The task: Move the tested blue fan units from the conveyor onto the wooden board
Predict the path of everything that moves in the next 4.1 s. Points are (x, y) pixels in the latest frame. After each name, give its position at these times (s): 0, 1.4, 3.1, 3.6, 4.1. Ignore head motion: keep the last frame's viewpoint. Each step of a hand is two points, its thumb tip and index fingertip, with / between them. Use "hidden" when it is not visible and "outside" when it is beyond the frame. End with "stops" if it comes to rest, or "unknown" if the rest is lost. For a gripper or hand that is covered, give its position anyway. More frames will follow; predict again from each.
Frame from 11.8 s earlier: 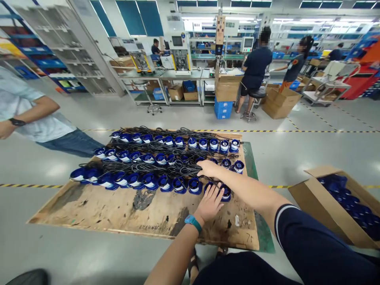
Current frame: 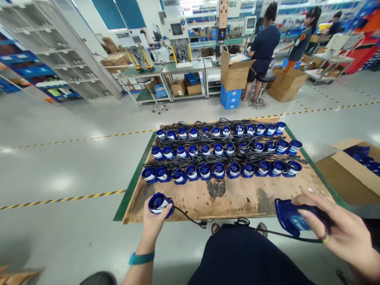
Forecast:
blue fan unit with black cord: (160, 205) hidden hidden (181, 186) (181, 186)
blue fan unit with black cord: (297, 217) hidden (325, 169) (302, 167) (302, 167)
left hand: (171, 203)/(157, 196) outside/(293, 235) (319, 174)/(314, 164) unknown
right hand: (304, 207)/(300, 192) (288, 241)/(281, 220) (341, 135)/(337, 137) (272, 157)/(269, 157) (269, 156)/(266, 158)

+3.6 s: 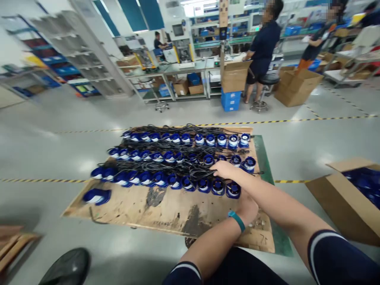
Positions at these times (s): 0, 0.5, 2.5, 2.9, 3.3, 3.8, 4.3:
blue fan unit with black cord: (97, 196) (97, 196) outside (30, 211) (62, 204) (64, 205) (71, 203)
right hand: (215, 175)/(213, 174) (214, 173)/(214, 174) (73, 284)/(84, 269) (99, 263)/(94, 268) (56, 190)/(65, 189) (83, 204)/(85, 193) unknown

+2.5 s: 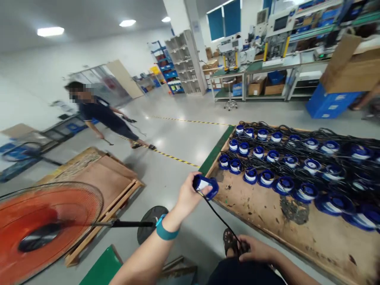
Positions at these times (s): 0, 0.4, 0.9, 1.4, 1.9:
blue fan unit with black cord: (205, 187) (208, 178) (213, 178) (213, 179) (216, 178)
left hand: (209, 186)/(200, 175) (208, 180)/(209, 171) (213, 184)/(216, 172) (212, 184)/(213, 173) (212, 180)/(214, 170)
right hand: (240, 261)/(235, 248) (268, 258)/(263, 259) (231, 167)/(230, 168) (221, 182)/(219, 173) unknown

